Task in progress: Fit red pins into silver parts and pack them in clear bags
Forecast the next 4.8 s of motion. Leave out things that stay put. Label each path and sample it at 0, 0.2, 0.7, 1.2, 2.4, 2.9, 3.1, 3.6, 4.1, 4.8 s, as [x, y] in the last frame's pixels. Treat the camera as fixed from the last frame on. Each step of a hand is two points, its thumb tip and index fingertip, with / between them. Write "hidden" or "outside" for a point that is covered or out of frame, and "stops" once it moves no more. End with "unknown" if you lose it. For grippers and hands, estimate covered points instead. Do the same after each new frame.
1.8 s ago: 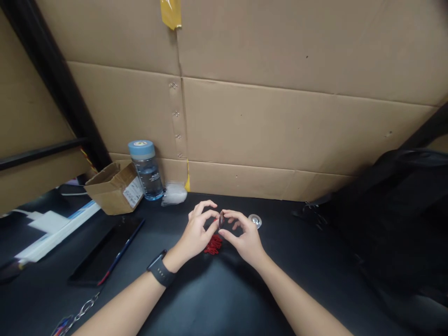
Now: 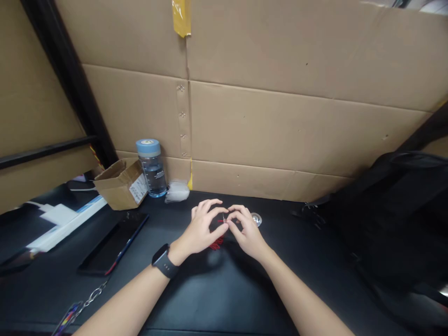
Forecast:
round silver metal disc: [224, 219] [222, 220] [233, 224] [233, 224] [233, 224] [233, 224] [233, 224] hidden hidden [227, 221]
round silver metal disc: [256, 219] [256, 219] [256, 219] [252, 218] [225, 211] [225, 213] [225, 215] [229, 217] [222, 222] [222, 214]
left hand: [224, 223]/[227, 213] [224, 223]/[227, 213] [218, 239]/[217, 236] [219, 236]/[217, 235] [220, 216]/[222, 217] [218, 220]/[222, 218] [217, 220]/[221, 219] [221, 218]/[222, 219] [224, 224]/[226, 223] [217, 215]/[218, 217]
right hand: [230, 221]/[228, 223] [234, 218]/[231, 220] [242, 221]/[241, 217] [254, 223]/[250, 215] [225, 226]/[228, 213] [222, 227]/[228, 217] [221, 227]/[227, 217] [229, 220]/[226, 224] [231, 220]/[228, 224] [233, 221]/[231, 223]

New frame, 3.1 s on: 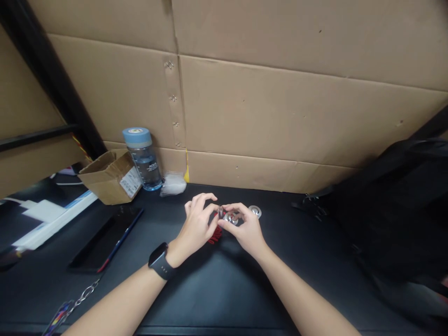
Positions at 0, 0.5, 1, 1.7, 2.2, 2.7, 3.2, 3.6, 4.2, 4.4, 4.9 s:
round silver metal disc: [232, 218] hidden hidden [226, 215] [225, 216] [230, 210] [231, 211] [232, 211] [240, 209] [237, 210] [235, 216]
round silver metal disc: [221, 213] [226, 216] [217, 221] [218, 211] [223, 217] [226, 212] [228, 214] [237, 214] [246, 209] [242, 211] [235, 216]
small red pin: [234, 217] hidden hidden [230, 215] [228, 215] [235, 211] [236, 212] [238, 212] [245, 210] [243, 212] hidden
small clear plastic bag: hidden hidden hidden hidden hidden hidden hidden [172, 176] [224, 210] [223, 209] [224, 201]
left hand: [215, 214]/[219, 212] [218, 212]/[220, 212] [222, 218]/[224, 217] [214, 208]/[216, 210] [221, 213]/[221, 214] [185, 204]/[183, 207] [173, 204]/[174, 199] [166, 185]/[169, 184] [215, 213]/[216, 214] [220, 217]/[221, 216] [221, 217]/[225, 214]
right hand: [219, 222]/[225, 211] [227, 214]/[224, 218] [229, 214]/[226, 218] [232, 214]/[230, 217] [228, 213]/[223, 206] [229, 214]/[229, 203] [229, 214]/[229, 205] [231, 214]/[230, 206] [236, 215]/[237, 202] [235, 218]/[234, 208] [230, 220]/[233, 217]

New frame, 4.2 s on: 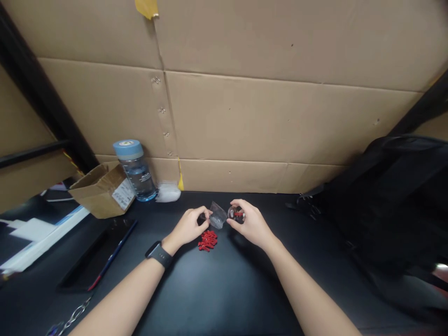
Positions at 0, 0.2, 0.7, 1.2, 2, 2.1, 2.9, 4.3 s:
round silver metal disc: [233, 214] [230, 215] [229, 221] [226, 215] [219, 209] [219, 209] [215, 211] [212, 211]
round silver metal disc: [231, 214] [228, 215] [227, 221] [225, 215] [219, 209] [219, 209] [215, 211] [212, 211]
small clear plastic bag: [218, 216] [217, 214] [217, 206] [218, 206] [216, 208] [216, 208] [214, 213] [211, 209]
left hand: [209, 219]/[210, 220] [214, 223]/[216, 222] [215, 223]/[220, 220] [216, 225]/[220, 226] [218, 227]/[223, 227] [218, 227]/[223, 228] [208, 216]/[212, 211] [204, 211]/[202, 217]
right hand: [230, 220]/[230, 206] [229, 223]/[228, 212] [225, 226]/[228, 222] [222, 221]/[225, 216] [226, 211]/[227, 208] [226, 211]/[227, 207] [224, 214]/[218, 206] [222, 208]/[221, 207]

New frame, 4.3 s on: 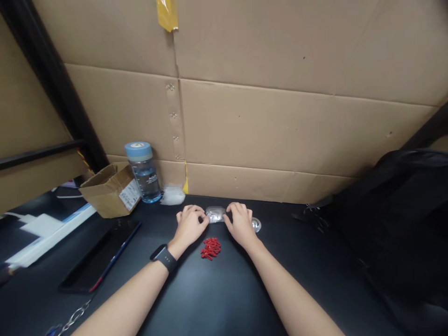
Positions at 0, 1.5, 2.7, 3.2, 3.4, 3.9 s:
round silver metal disc: [216, 217] [214, 217] [199, 198] stops
round silver metal disc: [216, 217] [213, 217] [198, 198] hidden hidden hidden
small red pin: hidden hidden hidden hidden [213, 239] [213, 223]
small clear plastic bag: [216, 215] [214, 216] [198, 197] stops
left hand: [208, 216]/[206, 222] [204, 214]/[206, 208] [203, 211]/[205, 204] [216, 239]/[217, 239] [216, 239]/[215, 240] [210, 223]/[212, 224]
right hand: [226, 214]/[225, 213] [224, 218]/[222, 214] [252, 218]/[248, 212] [256, 228]/[250, 220] [256, 229]/[248, 218] [254, 224]/[248, 217]

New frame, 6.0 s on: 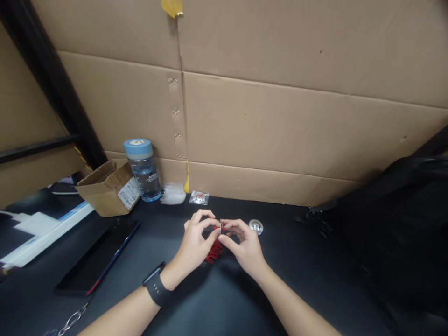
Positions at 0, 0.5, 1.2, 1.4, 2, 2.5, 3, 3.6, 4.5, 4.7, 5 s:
round silver metal disc: [221, 227] [224, 231] [232, 234] [237, 235] [237, 235] [237, 235] [237, 235] [237, 235] hidden hidden hidden
round silver metal disc: [255, 227] [255, 227] [255, 227] [255, 227] [253, 221] [230, 222] [221, 226] [218, 228] [223, 226] stops
small red pin: [218, 227] [221, 231] [237, 232] [241, 232] [241, 232] hidden hidden hidden hidden hidden hidden
small red pin: hidden hidden hidden hidden [215, 233] [219, 224] [218, 227] [215, 228] [219, 228] stops
left hand: [218, 227]/[220, 228] [219, 227]/[222, 225] [214, 231]/[214, 231] [214, 239]/[214, 241] [214, 230]/[213, 234] [216, 226]/[218, 223] [219, 227]/[221, 227] stops
right hand: [221, 236]/[224, 229] [227, 231]/[225, 234] [235, 225]/[234, 225] [248, 230]/[245, 220] [254, 225]/[251, 218] [231, 231]/[232, 216] [222, 237]/[229, 222] [220, 240]/[226, 226] [223, 236]/[228, 224] [226, 233]/[230, 223] [227, 233]/[230, 223]

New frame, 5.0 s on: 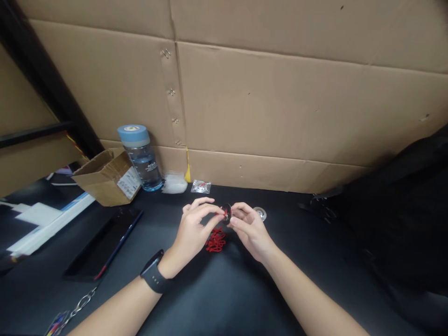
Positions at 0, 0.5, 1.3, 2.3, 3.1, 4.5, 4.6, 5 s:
small red pin: [225, 214] [226, 216] [225, 214] [221, 218] [224, 216] [219, 219] stops
left hand: [221, 215]/[224, 215] [221, 215]/[223, 213] [220, 215]/[222, 214] [219, 218]/[217, 210] [223, 219]/[222, 218] [216, 218]/[216, 211] [217, 218]/[219, 206] [218, 217]/[221, 205]
right hand: [231, 221]/[234, 211] [230, 222]/[233, 212] [231, 223]/[234, 211] [227, 229]/[232, 213] [230, 225]/[236, 212] [221, 232]/[223, 216] [222, 232]/[224, 218] [228, 221]/[225, 216]

